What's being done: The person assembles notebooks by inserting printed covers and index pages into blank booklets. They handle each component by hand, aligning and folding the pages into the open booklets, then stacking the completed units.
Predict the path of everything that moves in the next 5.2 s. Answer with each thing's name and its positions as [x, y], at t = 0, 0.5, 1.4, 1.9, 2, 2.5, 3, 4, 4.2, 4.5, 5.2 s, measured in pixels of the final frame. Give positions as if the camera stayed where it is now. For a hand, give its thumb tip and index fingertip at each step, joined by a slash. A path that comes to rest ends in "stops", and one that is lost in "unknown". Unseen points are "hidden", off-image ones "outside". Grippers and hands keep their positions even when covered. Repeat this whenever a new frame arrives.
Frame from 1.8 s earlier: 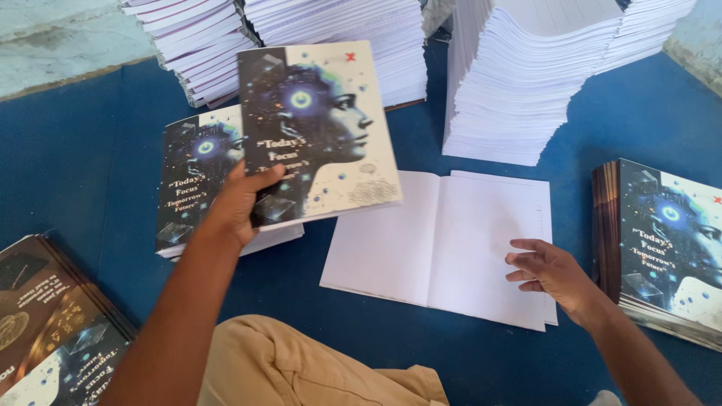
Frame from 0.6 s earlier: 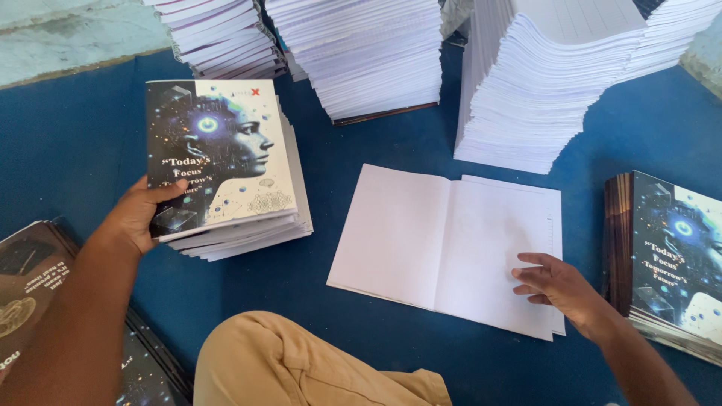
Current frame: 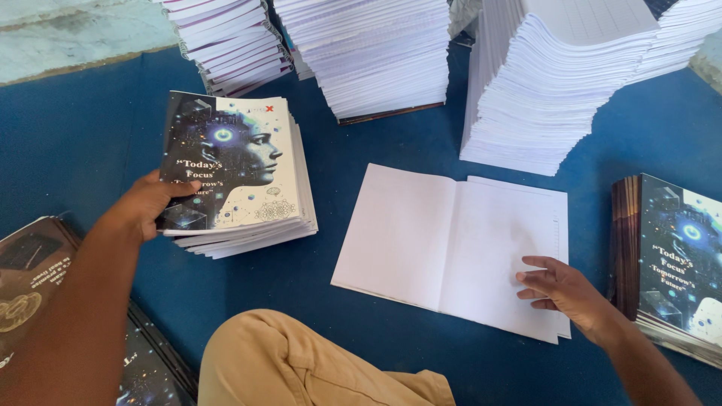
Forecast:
left hand: [198, 184]/[190, 178] [203, 189]/[190, 188] [204, 183]/[174, 156] [330, 174]/[318, 148] [345, 182]/[334, 155] [392, 221]/[385, 194] [405, 243]/[400, 213] [408, 250]/[399, 212] stops

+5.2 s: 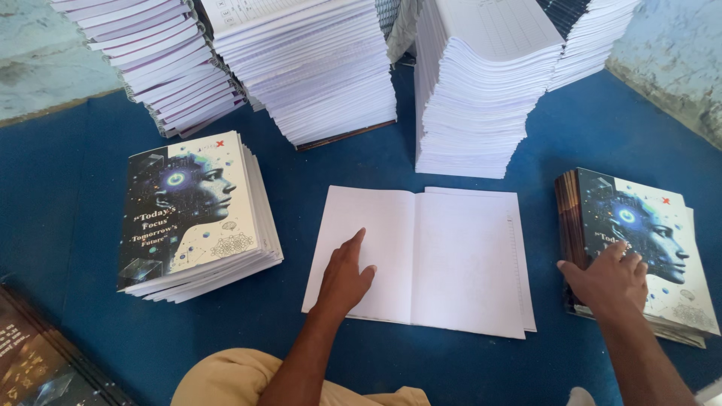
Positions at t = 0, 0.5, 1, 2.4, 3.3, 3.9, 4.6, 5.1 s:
folded robot-face cover: [641, 245] [640, 247] [618, 243] [533, 244] [487, 252] [483, 252] [473, 248] [480, 241]
left hand: [373, 271]/[359, 230] [373, 271]/[360, 230] [372, 271]/[359, 231] [389, 276]/[385, 241] [430, 277]/[444, 284] [436, 296]/[429, 279] [413, 298]/[413, 266] [424, 293]/[415, 270]
right hand: [561, 267]/[627, 244] [569, 285]/[595, 282] [571, 267]/[580, 272] [486, 275]/[496, 272] [440, 297]/[449, 276] [431, 313]/[447, 271] [510, 257]/[525, 269] [542, 241]/[540, 235]

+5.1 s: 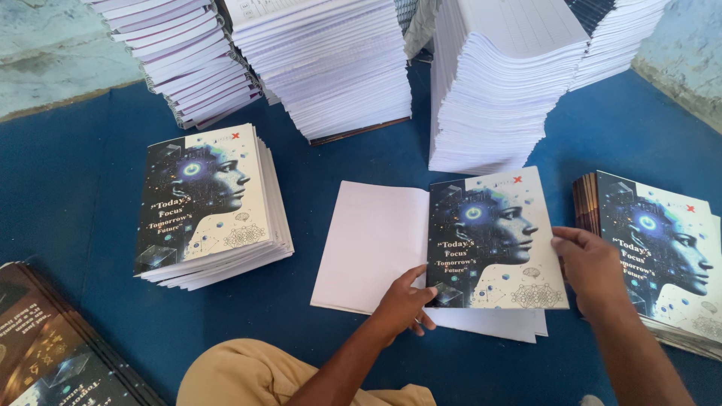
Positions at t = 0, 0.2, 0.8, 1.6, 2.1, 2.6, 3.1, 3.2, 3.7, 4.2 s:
folded robot-face cover: [492, 240] [495, 237] [471, 238] [449, 232] [451, 234] [436, 248] [436, 259] stops
left hand: [433, 291]/[424, 268] [434, 295]/[424, 268] [439, 289]/[430, 268] [481, 283]/[454, 236] [451, 271]/[434, 228] [409, 258]/[400, 211] [374, 265]/[372, 221] [375, 259]/[373, 211] [360, 270]/[349, 220] [358, 274]/[343, 221]
right hand: [555, 242]/[554, 237] [556, 232]/[552, 226] [521, 233]/[512, 230] [475, 247]/[467, 245] [480, 241]/[468, 237] [505, 245]/[492, 237] [523, 259]/[532, 231] [522, 264]/[538, 229] [524, 278]/[557, 233] [523, 292]/[556, 240]

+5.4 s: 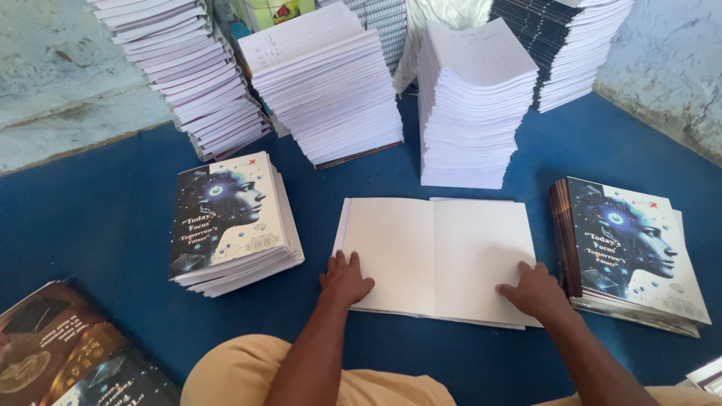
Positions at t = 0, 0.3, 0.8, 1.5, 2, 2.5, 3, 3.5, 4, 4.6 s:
left hand: [369, 282]/[353, 252] [370, 283]/[353, 252] [373, 275]/[353, 251] [402, 160]/[399, 166] [426, 111]/[424, 116] [439, 69]/[427, 74] [443, 61]/[436, 66] [449, 54]/[441, 61] [459, 56]/[452, 65] [456, 67]/[452, 70]
right hand: [498, 286]/[522, 269] [497, 291]/[518, 274] [492, 283]/[505, 260] [477, 278]/[484, 253] [471, 279]/[476, 253] [467, 281]/[473, 257] [466, 278]/[472, 255] [469, 291]/[478, 263] stops

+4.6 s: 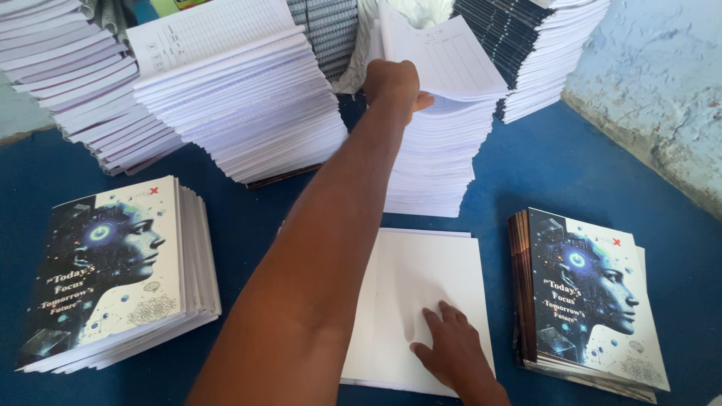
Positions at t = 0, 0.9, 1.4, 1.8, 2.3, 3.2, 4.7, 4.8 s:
bundle of ruled index pages: [439, 56] [431, 77] [408, 171] [406, 244] [405, 268] [421, 292] [431, 299] [431, 299]
left hand: [405, 74]/[402, 76] [372, 148]/[376, 132] [345, 251]/[349, 227] [342, 317]/[348, 292] [345, 335]/[350, 311] [364, 353]/[368, 331] [313, 307]/[302, 299] [298, 304]/[287, 294]
right hand: [414, 349]/[426, 312] [415, 348]/[428, 313] [415, 344]/[426, 309] [413, 344]/[426, 308] [438, 320]/[439, 300] [456, 286]/[456, 294] [455, 304]/[462, 282] [454, 304]/[460, 281]

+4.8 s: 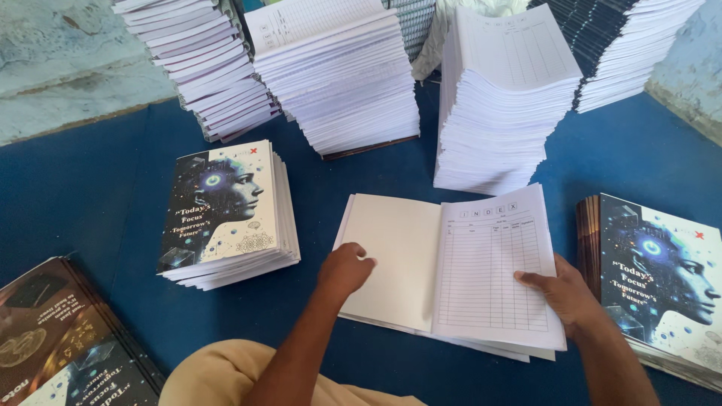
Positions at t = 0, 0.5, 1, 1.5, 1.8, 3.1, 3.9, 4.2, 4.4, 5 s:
folded robot-face cover: [433, 268] [433, 268] [429, 265] [426, 262] [427, 261] [415, 253] [469, 256] [476, 260] stops
bundle of ruled index pages: [496, 268] [492, 266] [494, 268] [489, 269] [488, 270] [476, 272] [520, 246] hidden hidden hidden
left hand: [370, 264]/[359, 256] [368, 277]/[340, 266] [350, 259]/[342, 252] [374, 247]/[371, 236] [387, 242]/[385, 233] [414, 252]/[421, 258] [429, 288]/[431, 264] [420, 269]/[423, 257] [418, 265]/[417, 250] [421, 260]/[427, 255]
right hand: [519, 275]/[525, 258] [517, 275]/[524, 261] [518, 278]/[526, 260] [514, 277]/[522, 260] [512, 277]/[520, 262] [500, 281]/[508, 265] [506, 277]/[505, 261] [514, 267]/[508, 256] [518, 267]/[514, 254] [517, 258]/[504, 257]

